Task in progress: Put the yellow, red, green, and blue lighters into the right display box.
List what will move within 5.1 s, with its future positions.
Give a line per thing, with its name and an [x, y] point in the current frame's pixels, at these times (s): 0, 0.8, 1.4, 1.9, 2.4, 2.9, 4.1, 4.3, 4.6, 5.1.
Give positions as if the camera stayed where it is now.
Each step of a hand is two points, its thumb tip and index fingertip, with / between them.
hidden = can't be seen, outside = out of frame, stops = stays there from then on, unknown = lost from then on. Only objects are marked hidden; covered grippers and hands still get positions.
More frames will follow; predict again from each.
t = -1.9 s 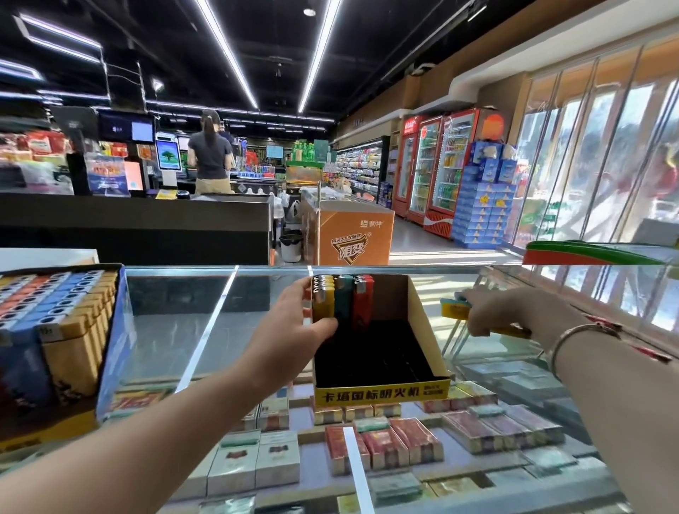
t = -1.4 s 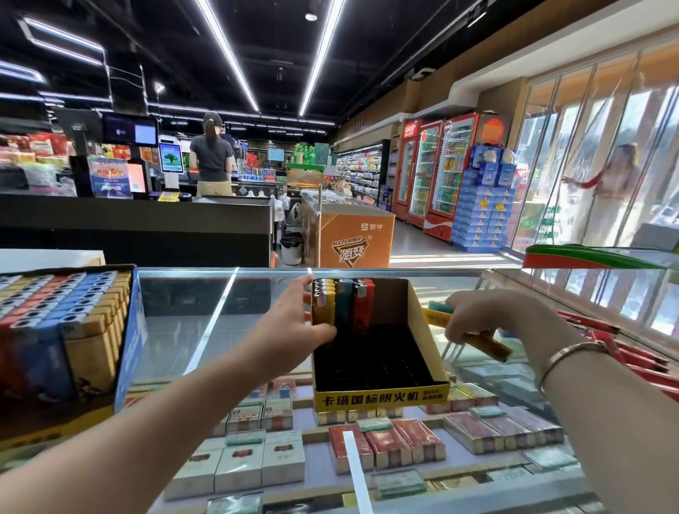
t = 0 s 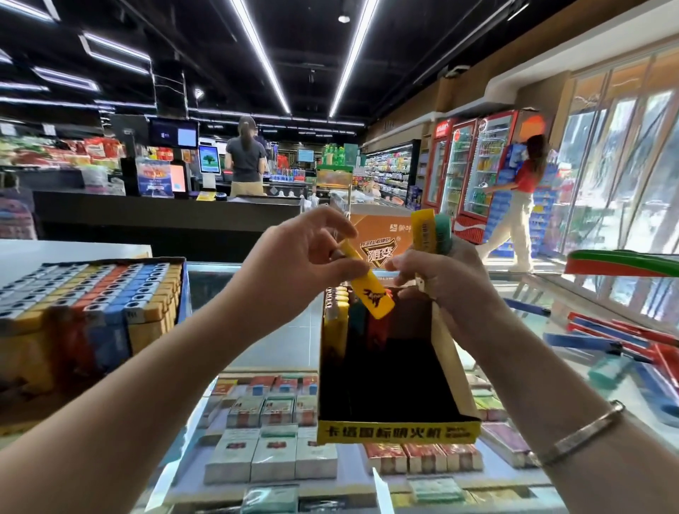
yellow and black display box: [395, 369] [395, 369] [395, 369] [395, 369] [395, 369] [395, 369] [374, 359] stops
yellow lighter: [366, 281] [334, 334] [334, 344] [334, 344] [334, 344] [334, 344] hidden hidden hidden hidden
yellow lighter: [424, 242] [396, 260] [406, 241] [400, 294] [369, 245] [342, 304] [326, 327] [327, 325] [328, 324] [323, 332]
green lighter: [442, 233] [412, 254] [426, 237] [404, 267] [428, 262] [433, 262] [417, 267] stops
left hand: [372, 270]/[366, 242] [358, 332]/[357, 314] [367, 313]/[353, 314] [381, 283]/[391, 253] [372, 273]/[374, 247] [372, 293]/[377, 260] [347, 326]/[344, 297] [340, 315]/[347, 296] [335, 318]/[340, 305] [358, 305]/[353, 271]
right hand: [390, 262]/[395, 260] [379, 281]/[390, 272] [375, 260]/[403, 261] [384, 279]/[383, 300] [397, 245]/[403, 263] [394, 247]/[404, 256] [377, 259]/[389, 269] [377, 260]/[390, 271] [374, 261]/[388, 273] [380, 252]/[389, 273]

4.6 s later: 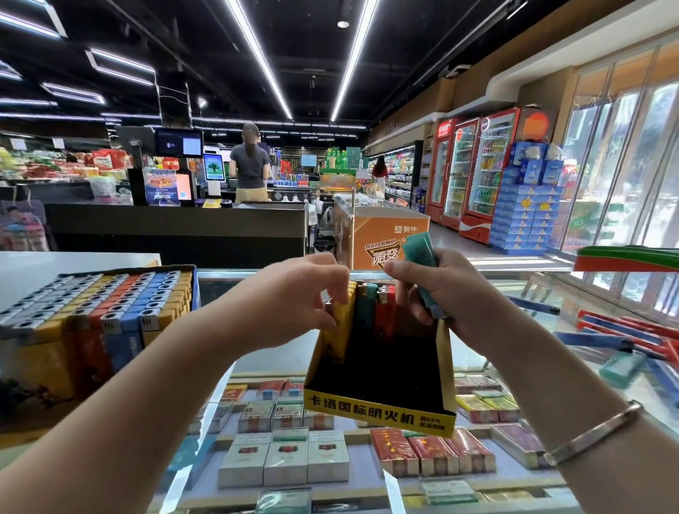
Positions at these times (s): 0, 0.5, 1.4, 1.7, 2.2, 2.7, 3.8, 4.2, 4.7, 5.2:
green lighter: [422, 269] [421, 270] [366, 246] [360, 268] [361, 277] [355, 302] [352, 322] [352, 336] hidden hidden
green lighter: hidden hidden [418, 267] [419, 267] [410, 279] [399, 282] [395, 280] [416, 266] [398, 278] [353, 286]
left hand: [344, 321]/[348, 308] [366, 307]/[361, 274] [375, 249]/[376, 229] [353, 258]/[356, 235] [359, 256]/[364, 231] [365, 276]/[368, 260] [355, 293]/[367, 300] [391, 300]/[400, 264] [406, 283]/[390, 269] [365, 269]/[374, 240]
right hand: [381, 263]/[395, 275] [387, 255]/[396, 275] [396, 242]/[395, 265] [403, 274]/[397, 274] [420, 301]/[404, 296] [410, 306]/[393, 300] [405, 302]/[387, 299] [416, 216]/[382, 267] [400, 230]/[366, 279] [390, 296]/[373, 298]

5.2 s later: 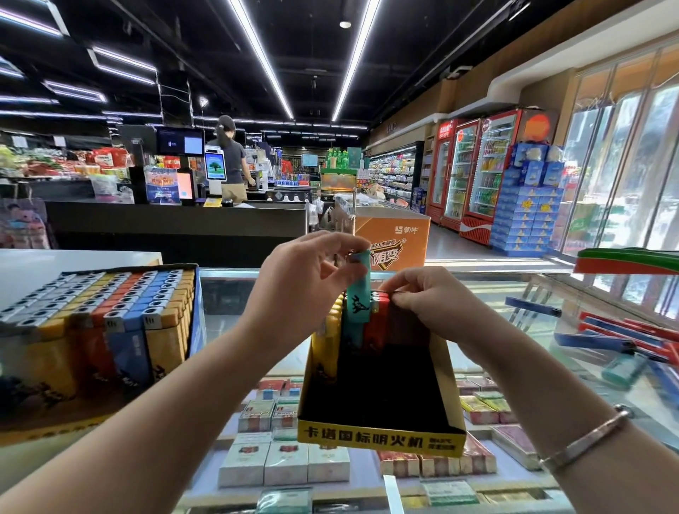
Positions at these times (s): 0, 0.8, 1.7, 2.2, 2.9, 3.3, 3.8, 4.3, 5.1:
yellow and black display box: [381, 371] [382, 372] [392, 369] [424, 366] [428, 376] stops
green lighter: [359, 286] [354, 326] [412, 331] [412, 331] [412, 331] [412, 331] [412, 331] [412, 331] hidden
green lighter: [624, 369] [624, 369] [624, 369] [624, 369] [624, 369] [624, 369] [622, 384] [539, 304] [439, 308]
blue lighter: hidden hidden hidden outside [662, 390] [652, 389] [651, 399] [562, 338] [504, 347]
red lighter: hidden hidden hidden hidden hidden hidden [587, 326] [522, 260] [465, 261]
left hand: [368, 270]/[377, 241] [366, 299]/[375, 284] [378, 346]/[390, 301] [401, 346]/[410, 293] [423, 351]/[420, 299] [422, 351]/[421, 301] [423, 349]/[422, 301] [408, 347]/[405, 304] [436, 338]/[441, 292]
right hand: [392, 297]/[375, 299] [391, 295]/[375, 300] [396, 293]/[383, 298] [417, 283]/[403, 282] [671, 366]/[672, 367] [591, 330]/[619, 358] [574, 361]/[588, 354] [485, 286]/[489, 256] [409, 254]/[428, 262]

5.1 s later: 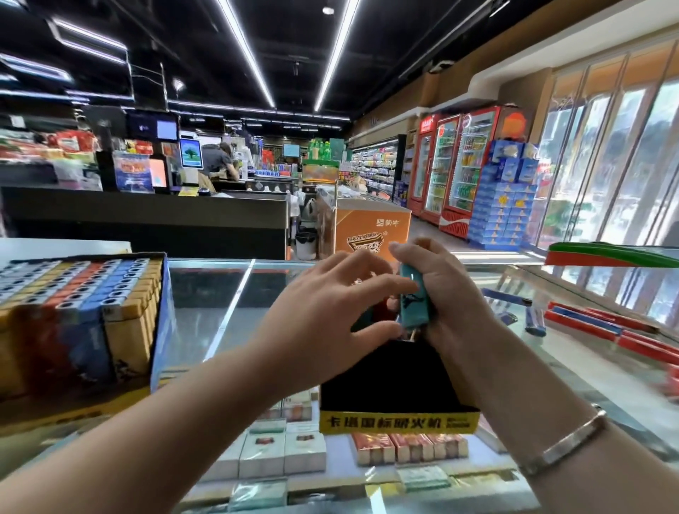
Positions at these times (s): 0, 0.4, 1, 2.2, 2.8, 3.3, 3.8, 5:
green lighter: [413, 297] [394, 301] [365, 309] [367, 323] [366, 314] stops
blue lighter: [464, 334] [411, 343] [428, 307] [426, 296] [430, 291] [424, 280] [396, 272] [409, 310]
red lighter: [450, 249] [411, 248] [444, 243] [433, 253] [442, 243] [429, 243] [459, 264] [459, 272]
left hand: [411, 327]/[416, 282] [409, 302]/[380, 248] [373, 301]/[381, 280] [370, 288]/[381, 284] [387, 318]/[380, 286] [418, 313]/[426, 286] [371, 270]/[377, 244] [405, 275]/[410, 277]
right hand: [386, 243]/[404, 252] [378, 228]/[369, 244] [419, 215]/[421, 232] [433, 214]/[420, 240] [445, 216]/[429, 240] [442, 218]/[417, 242] [443, 238]/[444, 227] [444, 249]/[439, 240]

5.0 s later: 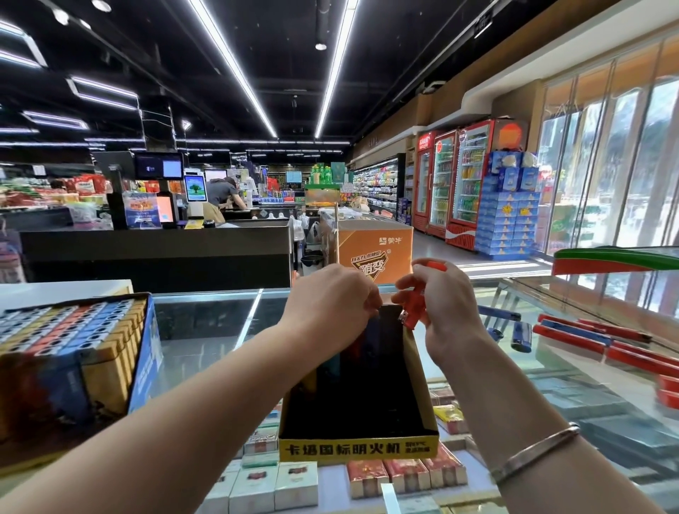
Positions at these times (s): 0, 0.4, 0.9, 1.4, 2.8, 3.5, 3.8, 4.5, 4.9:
yellow and black display box: [358, 387] [358, 387] [358, 387] [358, 387] [358, 384] [360, 382] [377, 378] [386, 377] [386, 377]
blue lighter: [370, 337] [374, 340] [372, 329] [380, 333] [399, 328] stops
red lighter: [416, 297] [415, 297] [416, 297] [417, 298] [349, 337] [378, 337] stops
bunch of blue lighters: [505, 324] [505, 324] [505, 324] [505, 324] [505, 324] [505, 324] [505, 324] [476, 335] [477, 315]
left hand: [378, 299]/[384, 301] [376, 305]/[388, 304] [375, 306]/[383, 294] [374, 306]/[391, 303] [358, 312]/[370, 293] [358, 350]/[368, 319] [351, 374]/[380, 317] [374, 360]/[348, 285] [373, 358]/[352, 285]
right hand: [415, 271]/[409, 263] [414, 271]/[408, 263] [411, 272]/[406, 266] [415, 267]/[407, 263] [370, 301]/[365, 304] [371, 298]/[368, 301] [389, 297]/[383, 299] [471, 323]/[474, 328] [488, 325]/[483, 314]

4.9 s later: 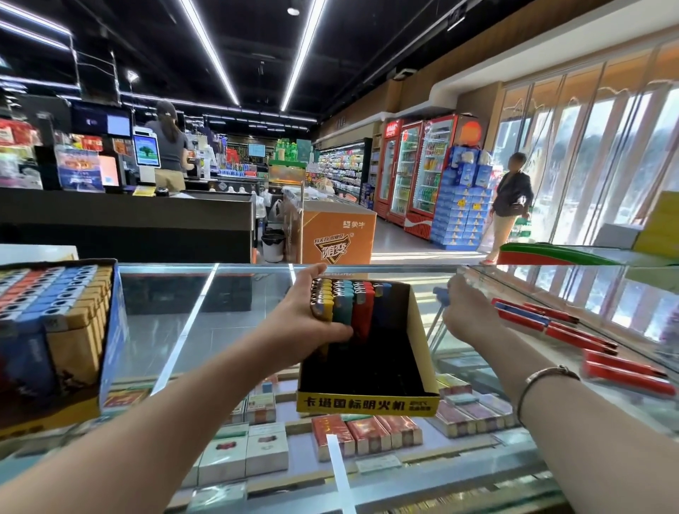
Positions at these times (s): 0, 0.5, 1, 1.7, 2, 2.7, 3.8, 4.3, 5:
yellow and black display box: [366, 349] [370, 347] [372, 345] [365, 345] [345, 351] stops
blue lighter: hidden hidden hidden hidden [389, 235] [337, 252] [356, 301] [356, 293] [353, 309]
bunch of blue lighters: [442, 296] [447, 292] [433, 291] [426, 289] [398, 256] [371, 269] [400, 291] [408, 272] [389, 259]
left hand: [353, 332]/[334, 262] [354, 329]/[336, 262] [353, 324]/[335, 263] [350, 332]/[341, 272] [323, 348]/[325, 280] [329, 242]/[332, 234] [357, 281]/[368, 283] [373, 302]/[376, 258] [351, 233]/[353, 217]
right hand: [451, 305]/[447, 295] [460, 307]/[463, 296] [438, 298]/[432, 293] [423, 300]/[422, 295] [371, 249]/[370, 238] [355, 282]/[340, 268] [363, 278]/[368, 279] [387, 222]/[390, 244] [370, 221]/[366, 242]

